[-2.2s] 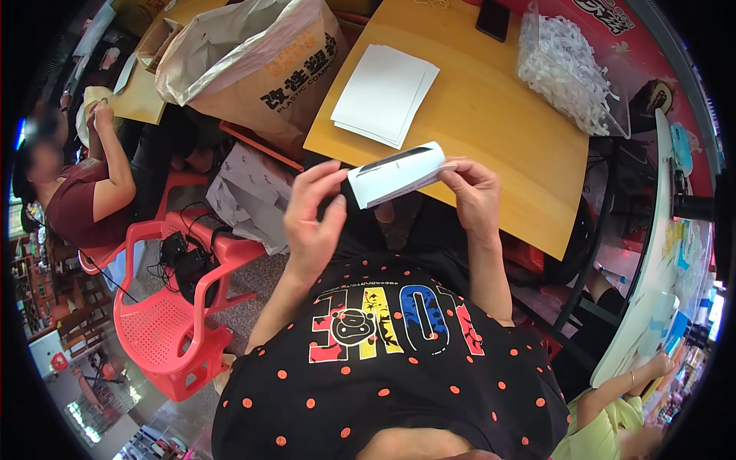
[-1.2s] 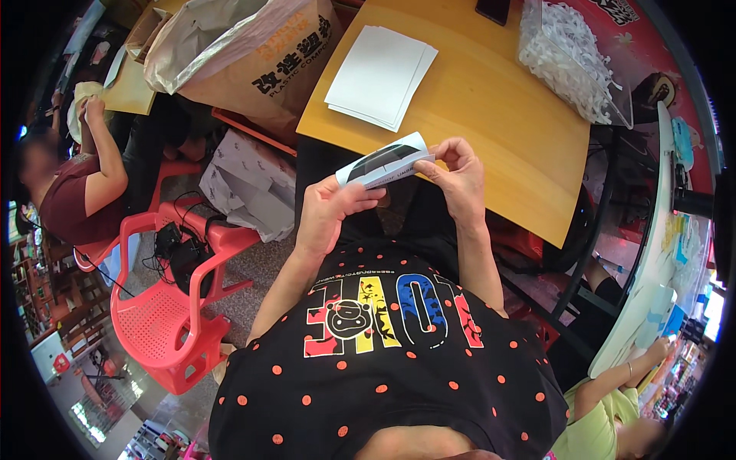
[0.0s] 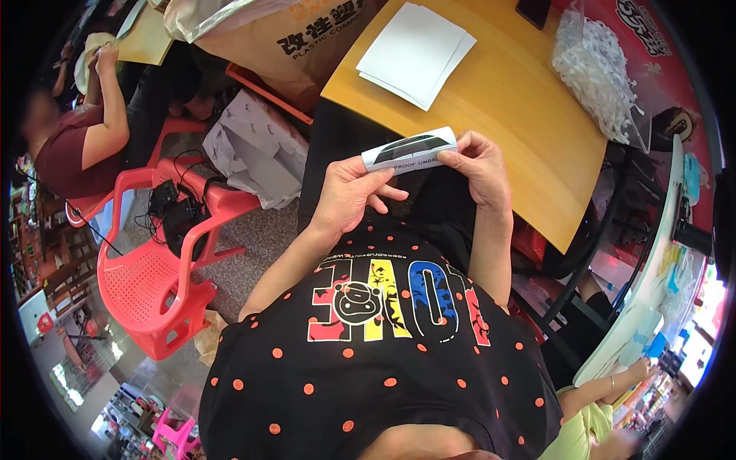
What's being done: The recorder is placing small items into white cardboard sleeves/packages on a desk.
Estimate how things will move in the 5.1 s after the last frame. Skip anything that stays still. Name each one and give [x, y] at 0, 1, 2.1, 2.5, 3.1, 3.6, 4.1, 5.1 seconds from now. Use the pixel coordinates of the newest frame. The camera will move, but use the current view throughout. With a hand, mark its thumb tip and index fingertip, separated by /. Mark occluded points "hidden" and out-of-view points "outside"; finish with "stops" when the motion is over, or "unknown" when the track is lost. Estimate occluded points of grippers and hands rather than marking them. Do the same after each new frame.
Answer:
printed umbrella cardboard sleeve: [409, 152] [410, 153] [406, 152] [407, 149] [404, 145] [396, 135] [402, 122] [398, 123]
left hand: [390, 170]/[398, 158] [389, 160]/[400, 153] [382, 158]/[395, 153] [389, 156]/[402, 151] [387, 155]/[399, 148] [385, 154]/[394, 141] [395, 143]/[403, 129] [392, 143]/[398, 129]
right hand: [443, 154]/[456, 155] [442, 154]/[453, 153] [438, 155]/[444, 156] [439, 153]/[446, 152] [436, 150]/[440, 145] [442, 153]/[445, 146] [442, 142]/[445, 135] [446, 136]/[450, 130]

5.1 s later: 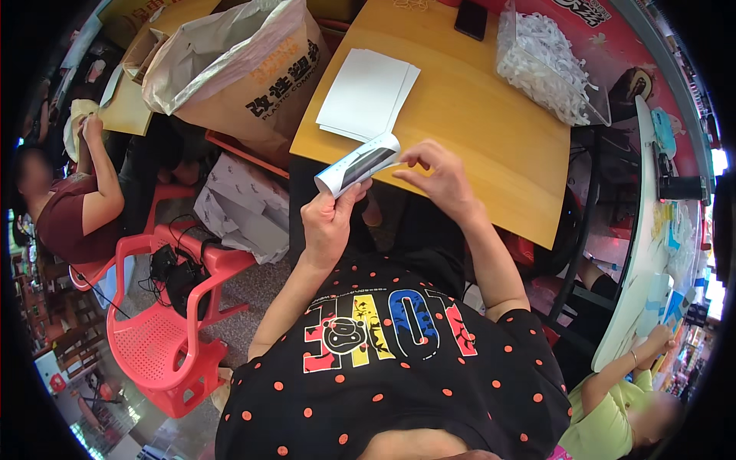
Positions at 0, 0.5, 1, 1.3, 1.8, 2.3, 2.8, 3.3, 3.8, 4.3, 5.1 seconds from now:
printed umbrella cardboard sleeve: [358, 166] [367, 169] [368, 175] [358, 168] [366, 175] [376, 179] [376, 177] [371, 158] [372, 162] [378, 168] [383, 171]
white adhesive backing strip: hidden hidden hidden hidden hidden [380, 221] [589, 58] hidden hidden hidden hidden
left hand: [356, 185]/[360, 171] [360, 192]/[363, 178] [360, 198]/[364, 183] [352, 190]/[354, 176] [360, 198]/[362, 184] [365, 206]/[367, 190] [360, 193]/[367, 178] [346, 165]/[358, 159] [349, 165]/[363, 160] [363, 174]/[368, 169] [352, 175]/[362, 180]
right hand: [404, 167]/[407, 162] [411, 169]/[409, 169] [402, 172]/[406, 178] [418, 176]/[416, 180] [405, 171]/[406, 174] [394, 240]/[398, 237] [601, 73]/[594, 72] [439, 156]/[441, 152] [423, 155]/[424, 157] [400, 170]/[399, 161] [422, 163]/[413, 172]

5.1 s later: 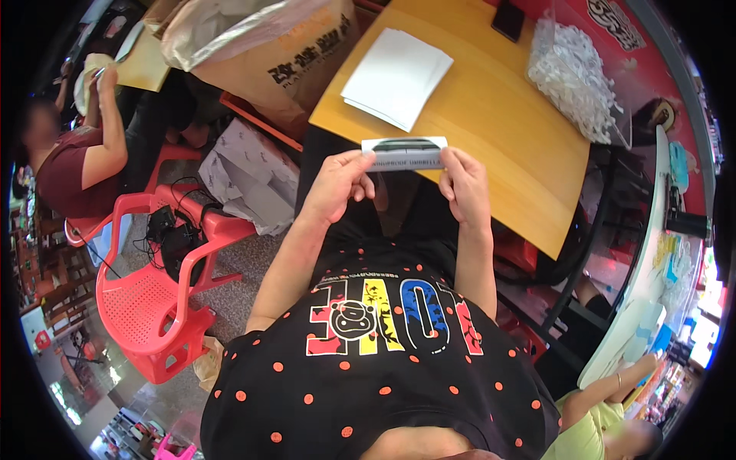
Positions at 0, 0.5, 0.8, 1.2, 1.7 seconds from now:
printed umbrella cardboard sleeve: [404, 154] [299, 62] [200, 19] hidden hidden
left hand: [372, 154]/[381, 160] [259, 81]/[257, 89] [225, 63]/[223, 58] [342, 172]/[306, 145] [337, 173]/[304, 145]
right hand: [445, 152]/[434, 160] [452, 150]/[437, 152] [442, 158]/[431, 159] [400, 129]/[416, 97] [397, 128]/[395, 119]

